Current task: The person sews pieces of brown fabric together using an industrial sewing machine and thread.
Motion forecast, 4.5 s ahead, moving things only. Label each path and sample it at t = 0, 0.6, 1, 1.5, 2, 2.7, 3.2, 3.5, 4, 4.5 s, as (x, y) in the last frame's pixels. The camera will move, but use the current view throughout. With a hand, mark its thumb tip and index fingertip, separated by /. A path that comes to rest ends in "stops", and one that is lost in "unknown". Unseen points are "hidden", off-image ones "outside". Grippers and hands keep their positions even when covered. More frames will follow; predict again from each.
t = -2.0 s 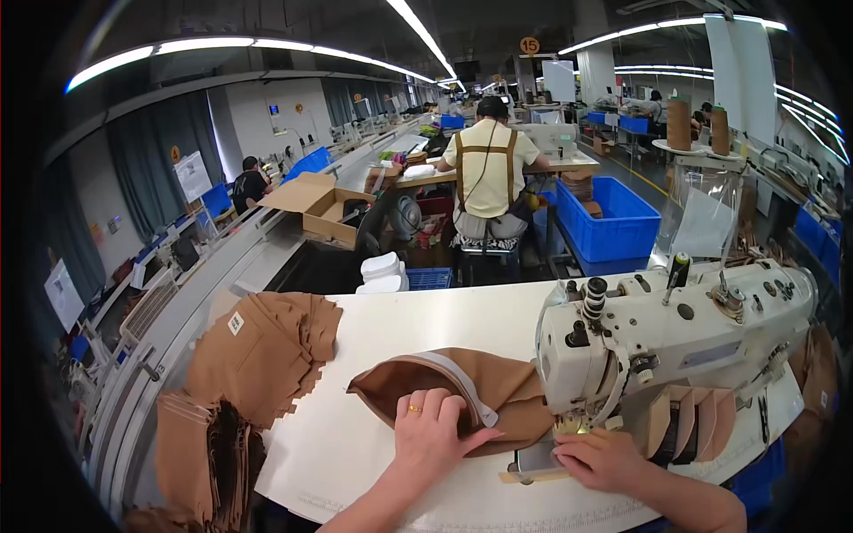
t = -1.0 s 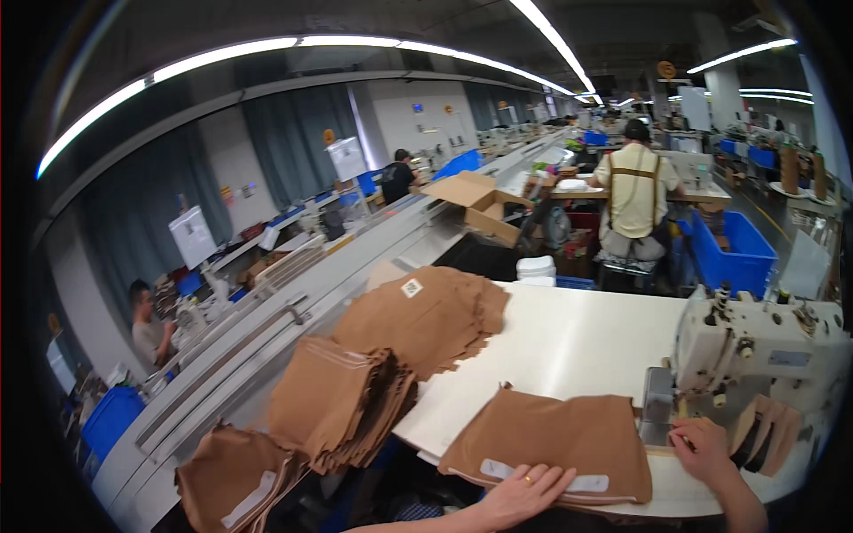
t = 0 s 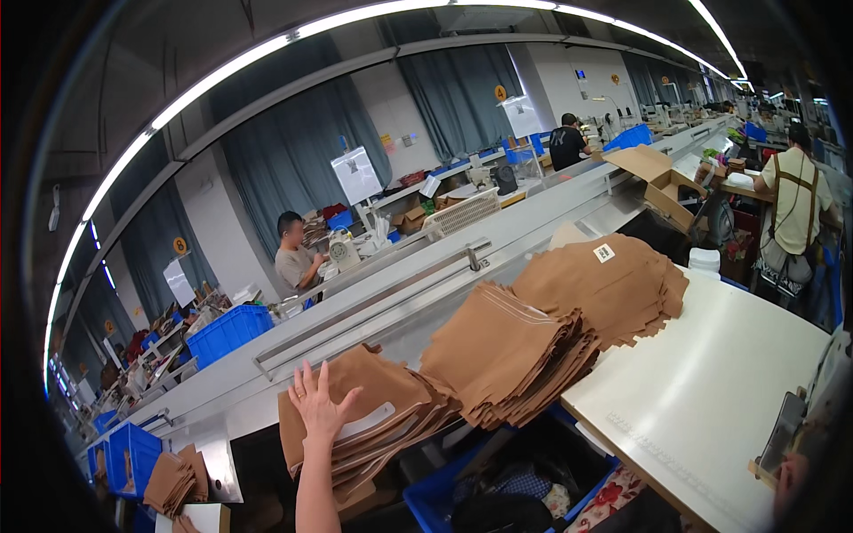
brown fabric pouch with white strip: (367, 400) (384, 405) (366, 401) (366, 401) (366, 401) (366, 401) hidden hidden hidden hidden
brown fabric panel with white stitch line: (490, 344) (490, 344) (490, 344) (483, 330) (603, 309) (686, 350) (745, 492) hidden (747, 521) hidden
left hand: (359, 390)/(327, 365) (400, 392)/(379, 380) (550, 322)/(559, 297) (525, 315)/(522, 318) (639, 303)/(645, 288) (707, 329)/(708, 325) (782, 451)/(785, 443) (703, 512)/(696, 507) (682, 501)/(683, 501) outside/(724, 504)
right hand: (785, 470)/(784, 469) (788, 478)/(789, 475) (785, 477)/(787, 477) (782, 484)/(784, 485) (782, 482)/(784, 480) (757, 491)/(777, 466) (792, 470)/(785, 456) unknown

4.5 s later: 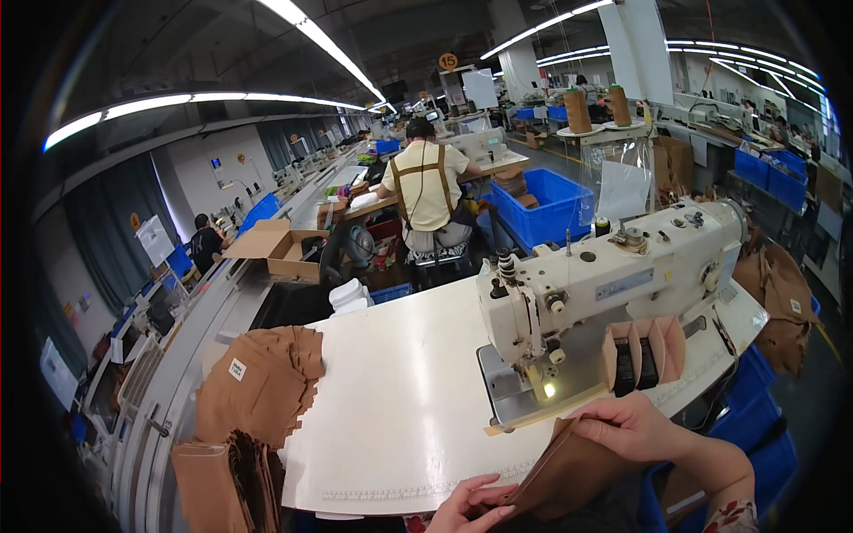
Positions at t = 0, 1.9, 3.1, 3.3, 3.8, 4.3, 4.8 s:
brown fabric panel with white stitch line: (566, 473) (429, 466) stops
left hand: (510, 509)/(500, 475) (501, 430)/(506, 422) (499, 410)/(504, 407) (506, 417)/(514, 411) (504, 426)/(513, 408) (503, 422)/(509, 414) (513, 415)/(513, 413)
right hand: (577, 429)/(562, 419) (520, 431)/(516, 436) (520, 431)/(517, 422) (522, 431)/(518, 422) (522, 433)/(520, 423) (522, 429)/(522, 418) (527, 434)/(531, 424)

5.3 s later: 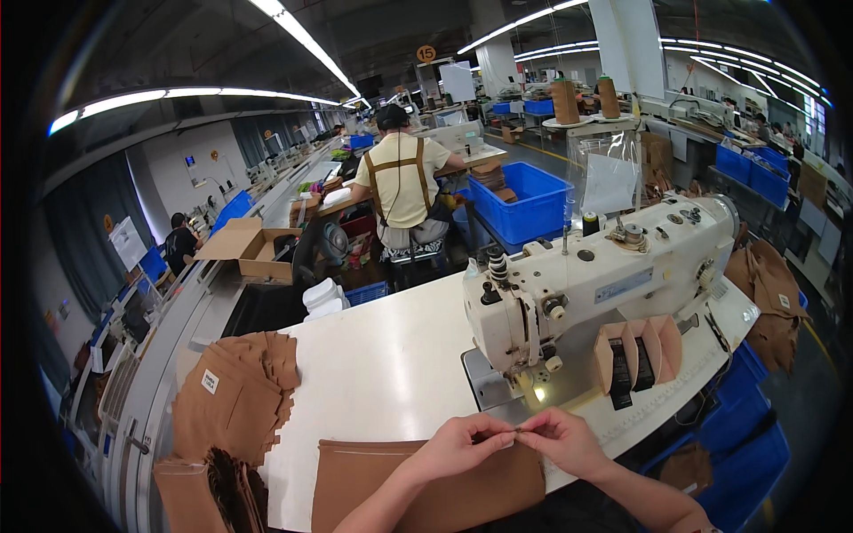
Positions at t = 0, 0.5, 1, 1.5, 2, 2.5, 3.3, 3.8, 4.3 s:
brown fabric panel with white stitch line: (429, 486) (428, 487) (414, 471) (422, 474) (427, 471) stops
left hand: (509, 437)/(512, 432) (506, 434)/(508, 423) (501, 415)/(503, 409) (502, 412)/(502, 404) (506, 413)/(504, 399) (504, 417)/(501, 398) (491, 413)/(489, 397) (508, 420)/(507, 410) (501, 414)/(502, 408)
right hand: (523, 437)/(523, 427) (521, 440)/(516, 410) (499, 480)/(490, 490) (507, 471)/(508, 483) (524, 421)/(522, 400) (518, 415)/(510, 410) (520, 421)/(520, 419) (521, 421)/(517, 419) (517, 434)/(528, 433)

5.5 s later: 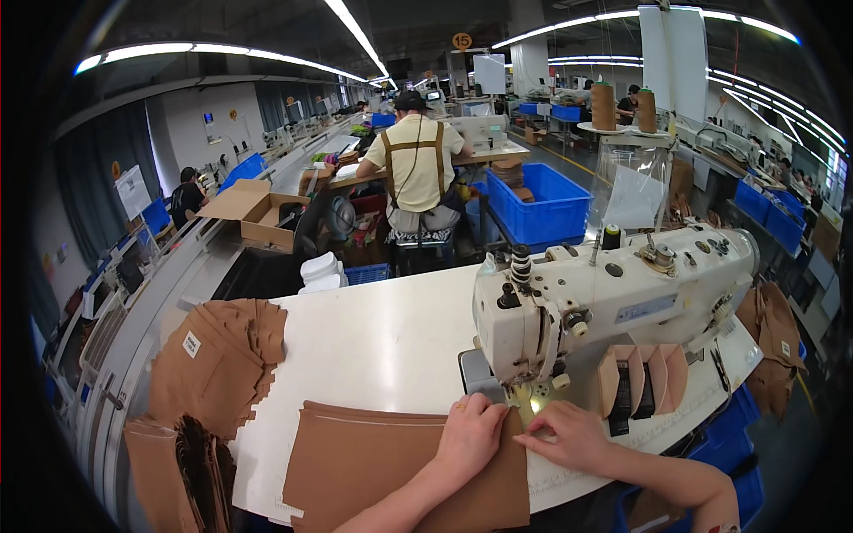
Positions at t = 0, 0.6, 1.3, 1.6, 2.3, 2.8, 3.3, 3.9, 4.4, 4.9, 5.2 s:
brown fabric panel with white stitch line: (407, 470) (412, 467) (417, 463) (417, 460) (411, 443) (412, 445) (417, 447) (406, 447) (419, 450) stops
left hand: (501, 416)/(503, 410) (501, 414)/(501, 406) (498, 414)/(498, 408) (497, 412)/(495, 406) (496, 400)/(486, 391) (496, 397)/(485, 388) (505, 433)/(506, 423) (505, 433)/(507, 423) (506, 438)/(496, 434) (503, 446)/(507, 435) (507, 462)/(513, 442)
right hand: (520, 441)/(536, 428) (510, 464)/(514, 435) (511, 457)/(517, 428) (510, 455)/(515, 427) (509, 445)/(513, 420) (509, 447)/(513, 421) (528, 491)/(510, 474) (527, 483)/(506, 472) (528, 478)/(505, 469) (530, 483)/(510, 473) (540, 479)/(516, 472)

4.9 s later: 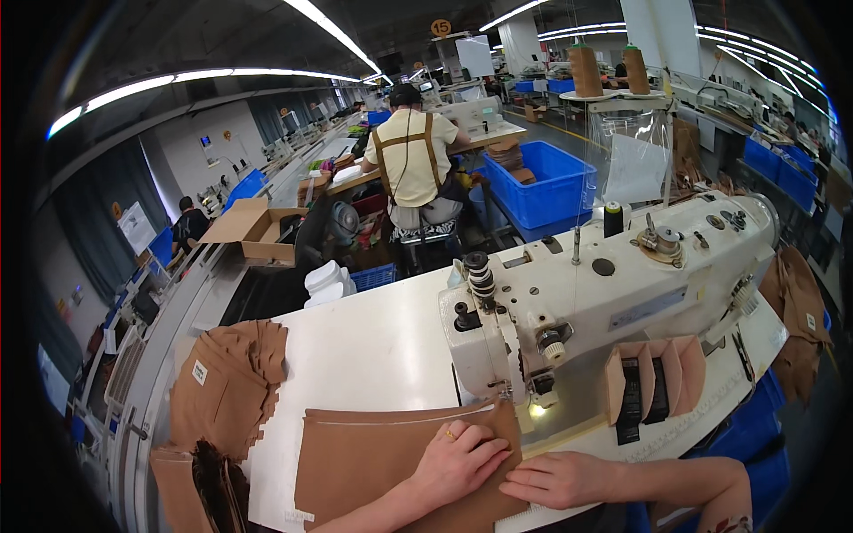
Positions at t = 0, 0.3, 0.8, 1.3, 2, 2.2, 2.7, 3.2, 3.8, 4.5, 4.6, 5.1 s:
brown fabric panel with white stitch line: (409, 469) (408, 469) (412, 460) (421, 464) (428, 481) stops
black care label: hidden hidden hidden (627, 407) (624, 408) (606, 447) (578, 432) (580, 438) (577, 502) (561, 449) (558, 449) (526, 471)
second black care label: hidden hidden hidden (661, 391) (661, 391) (661, 391) (661, 392) (665, 393) (591, 510) (570, 451) (567, 451) (533, 475)
left hand: (504, 456)/(506, 445) (508, 472)/(513, 452) (506, 461)/(512, 438) (500, 446)/(504, 428) (535, 469)/(546, 452) (597, 463)/(619, 433) (574, 443)/(579, 428) (574, 443)/(574, 434) (564, 508)/(568, 503) (551, 457)/(556, 445) (550, 456)/(556, 444) (531, 471)/(532, 456)
right hand: (533, 493)/(509, 485) (542, 489)/(515, 484) (540, 475)/(515, 468) (551, 484)/(537, 469) (640, 428)/(635, 419) (638, 461)/(629, 453) (664, 424)/(658, 401) (667, 424)/(663, 411) (603, 502)/(601, 506) (585, 463)/(587, 431) (582, 463)/(583, 431) (557, 473)/(554, 440)

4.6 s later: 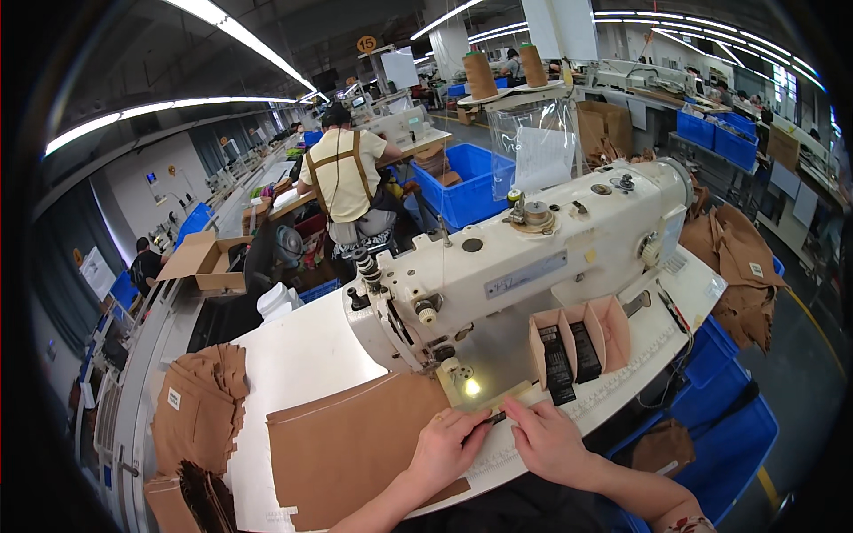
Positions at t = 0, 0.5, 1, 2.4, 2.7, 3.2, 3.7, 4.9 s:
brown fabric panel with white stitch line: (360, 449) (360, 449) (340, 452) (346, 445) stops
black care label: (492, 420) (463, 443) (400, 443) (436, 415) stops
second black care label: (494, 418) (464, 442) (398, 442) (435, 413) stops
left hand: (486, 428)/(488, 415) (469, 442)/(467, 429) (399, 440)/(400, 435) (432, 407)/(431, 405) (438, 405)/(434, 404) (437, 404)/(432, 401) (440, 402)/(437, 405) (417, 413)/(408, 409)
right hand: (520, 432)/(511, 401) (492, 441)/(485, 412) (485, 440)/(463, 419) (486, 465)/(460, 455) (486, 466)/(462, 457) (486, 466)/(464, 455) (477, 422)/(452, 412) (472, 421)/(450, 414)

